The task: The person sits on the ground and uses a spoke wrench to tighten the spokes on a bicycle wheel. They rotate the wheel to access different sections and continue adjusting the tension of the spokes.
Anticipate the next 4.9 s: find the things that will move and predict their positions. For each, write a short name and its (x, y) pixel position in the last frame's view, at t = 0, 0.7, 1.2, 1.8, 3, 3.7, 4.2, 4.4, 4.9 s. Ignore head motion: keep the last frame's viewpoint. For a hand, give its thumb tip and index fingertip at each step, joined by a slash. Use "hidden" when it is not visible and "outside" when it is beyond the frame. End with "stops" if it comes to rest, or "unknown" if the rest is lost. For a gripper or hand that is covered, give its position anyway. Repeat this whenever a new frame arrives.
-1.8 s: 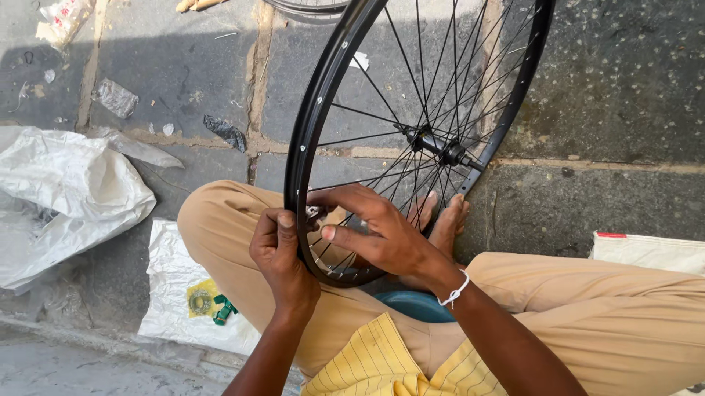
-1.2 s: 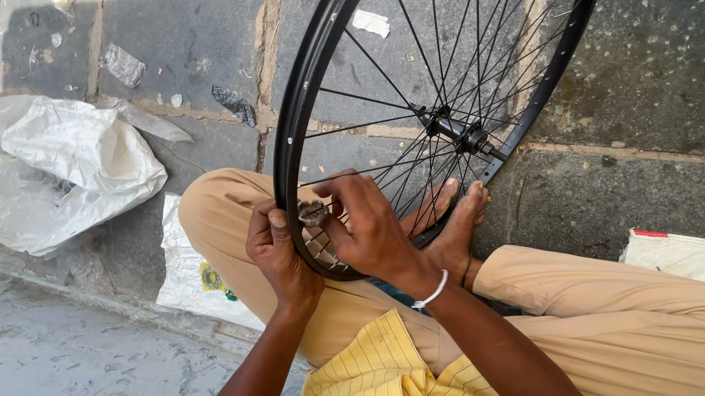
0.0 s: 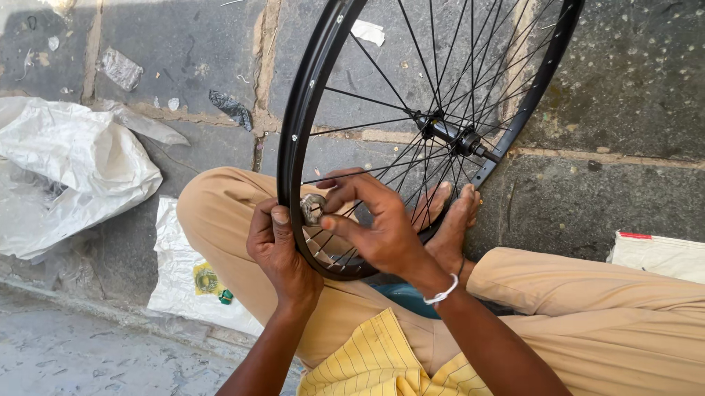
black spoked bicycle wheel: (445, 130) (448, 127) (434, 138) (432, 138) (435, 139) (435, 136) (438, 137) (443, 142) (439, 144)
round metal spoke wrench: (313, 207) (318, 212) (345, 200) (320, 221) (315, 216) (311, 216) (309, 218) (321, 221) (315, 219)
left hand: (276, 206)/(290, 208) (287, 207)/(295, 204) (278, 168)/(292, 202) (288, 220)/(306, 226) (281, 215)/(300, 225) (275, 215)/(306, 219) (278, 212)/(297, 216) (286, 220)/(300, 211) (274, 211)/(296, 213)
right hand: (324, 225)/(329, 207) (320, 217)/(333, 196) (348, 214)/(354, 195) (331, 255)/(318, 200) (312, 239)/(320, 205) (316, 246)/(307, 192) (326, 237)/(324, 219) (329, 231)/(319, 184) (314, 248)/(315, 213)

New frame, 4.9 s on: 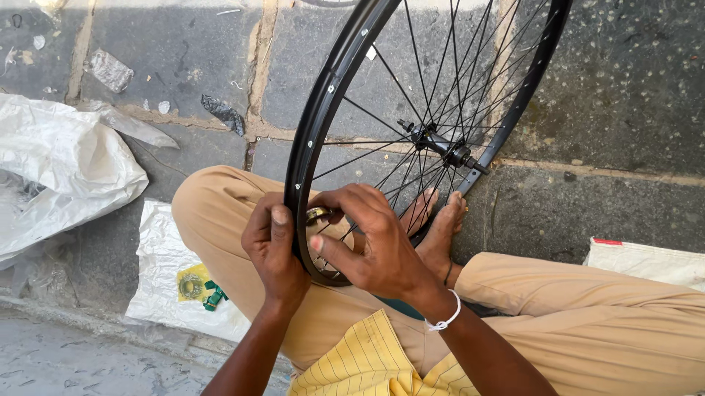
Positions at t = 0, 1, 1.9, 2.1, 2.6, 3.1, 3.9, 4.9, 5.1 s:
black spoked bicycle wheel: (438, 144) (429, 136) (426, 137) (428, 138) (422, 136) (428, 135) (417, 147) (422, 135) (421, 137)
round metal spoke wrench: (318, 215) (302, 220) (299, 211) (302, 213) (296, 208) (303, 206) (349, 186) (311, 219) (304, 220)
left hand: (278, 206)/(298, 209) (271, 223)/(285, 219) (264, 213)/(281, 208) (269, 216)/(283, 211) (263, 205)/(273, 213) (271, 213)/(279, 208) (276, 171)/(293, 199) (279, 219)/(292, 209) (280, 219)/(293, 210)
right hand: (317, 243)/(318, 209) (311, 230)/(304, 211) (310, 225)/(307, 208) (305, 227)/(293, 190) (312, 226)/(306, 209) (307, 216)/(296, 177) (345, 206)/(356, 187) (321, 220)/(322, 196) (324, 247)/(318, 225)

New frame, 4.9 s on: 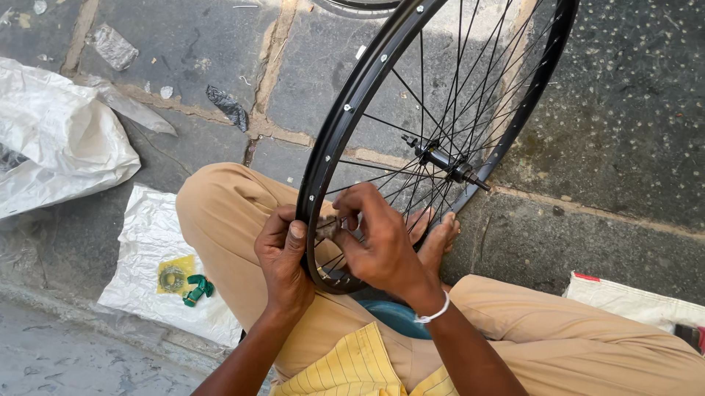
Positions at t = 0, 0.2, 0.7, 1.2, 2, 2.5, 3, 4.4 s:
black spoked bicycle wheel: (442, 160) (441, 162) (443, 158) (439, 159) (451, 161) (456, 164) (452, 164) (453, 170)
round metal spoke wrench: (327, 228) (324, 229) (329, 222) (326, 223) (350, 204) (327, 221) (321, 225) (327, 226)
left hand: (296, 225)/(307, 216) (297, 224)/(308, 217) (300, 222)/(309, 213) (296, 219)/(309, 215) (300, 208)/(314, 222) (293, 218)/(308, 220) (290, 224)/(299, 219) (293, 211)/(303, 209)
right hand: (336, 230)/(340, 206) (341, 257)/(337, 235) (328, 241)/(327, 201) (337, 232)/(341, 206) (339, 218)/(347, 191) (334, 239)/(340, 211) (322, 249)/(320, 200) (336, 251)/(331, 221)

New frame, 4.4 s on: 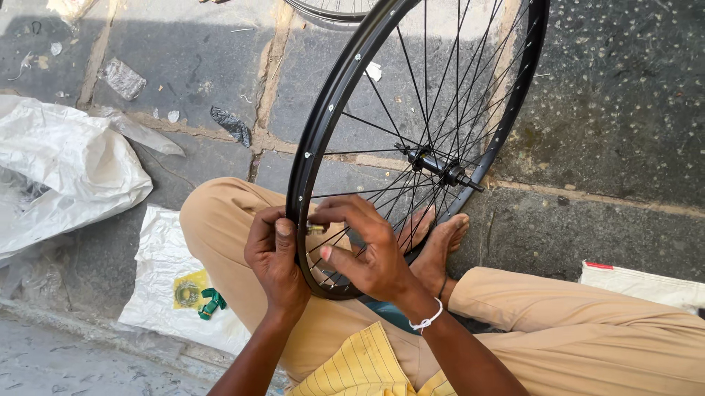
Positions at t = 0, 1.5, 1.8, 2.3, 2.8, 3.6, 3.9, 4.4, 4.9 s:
black spoked bicycle wheel: (434, 165) (435, 165) (434, 164) (436, 166) (435, 162) (447, 164) (441, 162) (402, 156) (420, 152)
round metal spoke wrench: (316, 228) (324, 242) (323, 241) (320, 240) (339, 191) (309, 221) (371, 194) (437, 166) (478, 149)
left hand: (281, 215)/(293, 213) (291, 237)/(306, 234) (291, 237)/(304, 230) (292, 237)/(305, 232) (281, 207)/(300, 222) (286, 220)/(291, 211) (288, 225)/(283, 205) (255, 228)/(268, 198) (251, 222)/(276, 210)
right hand: (326, 251)/(319, 222) (327, 248)/(331, 220) (328, 249)/(333, 224) (325, 268)/(320, 235) (335, 211)/(347, 181) (317, 228)/(315, 214) (307, 232)/(305, 213) (512, 160)/(515, 154) (500, 171)/(505, 168)

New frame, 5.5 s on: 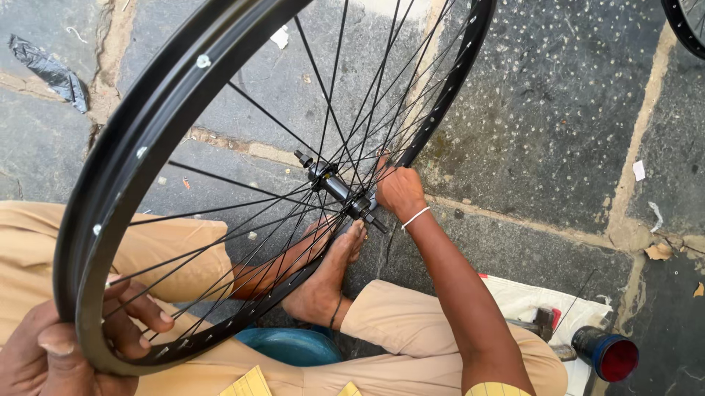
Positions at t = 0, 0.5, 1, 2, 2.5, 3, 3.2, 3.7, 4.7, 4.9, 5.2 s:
black spoked bicycle wheel: (338, 189) (348, 196) (344, 197) (348, 233) (345, 220) (347, 224) (350, 222) (351, 221) (347, 205) (357, 221) (345, 202)
round metal spoke wrench: hidden hidden hidden (408, 298) (236, 317) (211, 341) (209, 338) (207, 327) (150, 322) (168, 317) (150, 320)
left hand: (61, 335)/(113, 290) (113, 345)/(153, 301) (78, 339)/(131, 298) (142, 346)/(184, 291) (113, 339)/(162, 294) (116, 347)/(161, 300) (118, 348)/(164, 303) (115, 349)/(158, 302) (86, 318)/(111, 307) (112, 350)/(143, 308) (82, 316)/(112, 302)
right hand: (386, 177)/(383, 151) (386, 181)/(388, 175) (411, 163)/(413, 141) (393, 319)/(418, 295) (228, 340)/(242, 324) (219, 372)/(224, 333) (208, 364)/(222, 326) (203, 347)/(223, 304) (159, 329)/(152, 300) (171, 312)/(158, 282) (172, 326)/(167, 306)

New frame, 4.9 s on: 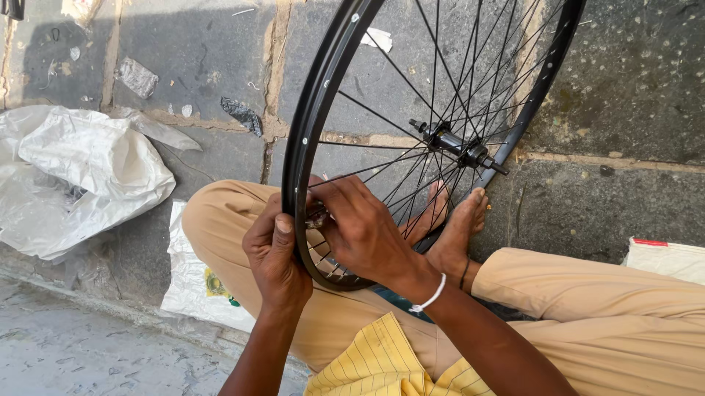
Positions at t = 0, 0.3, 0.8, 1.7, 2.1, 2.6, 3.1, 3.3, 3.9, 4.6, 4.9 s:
black spoked bicycle wheel: (453, 143) (446, 137) (446, 146) (441, 141) (443, 140) (439, 144) (436, 142) (441, 143) (441, 141) stops
round metal spoke wrench: (315, 215) (305, 210) (311, 213) (305, 206) (308, 208) (308, 210) (304, 205) (312, 207) (309, 209) (308, 196) (308, 194)
left hand: (285, 222)/(302, 209) (272, 211)/(286, 212) (280, 221)/(302, 205) (277, 211)/(289, 208) (279, 207)/(292, 204) (280, 221)/(300, 201) (276, 207)/(291, 194) (278, 202)/(290, 200) (279, 202)/(287, 200) (279, 197)/(294, 189) (281, 203)/(303, 189)
right hand: (317, 215)/(309, 191) (317, 221)/(314, 206) (308, 219)/(323, 204) (311, 220)/(309, 195) (312, 218)/(314, 199) (308, 221)/(318, 212) (306, 219)/(315, 211) (321, 211)/(319, 190) (317, 203)/(313, 191) (311, 216)/(318, 200) (308, 221)/(322, 218)

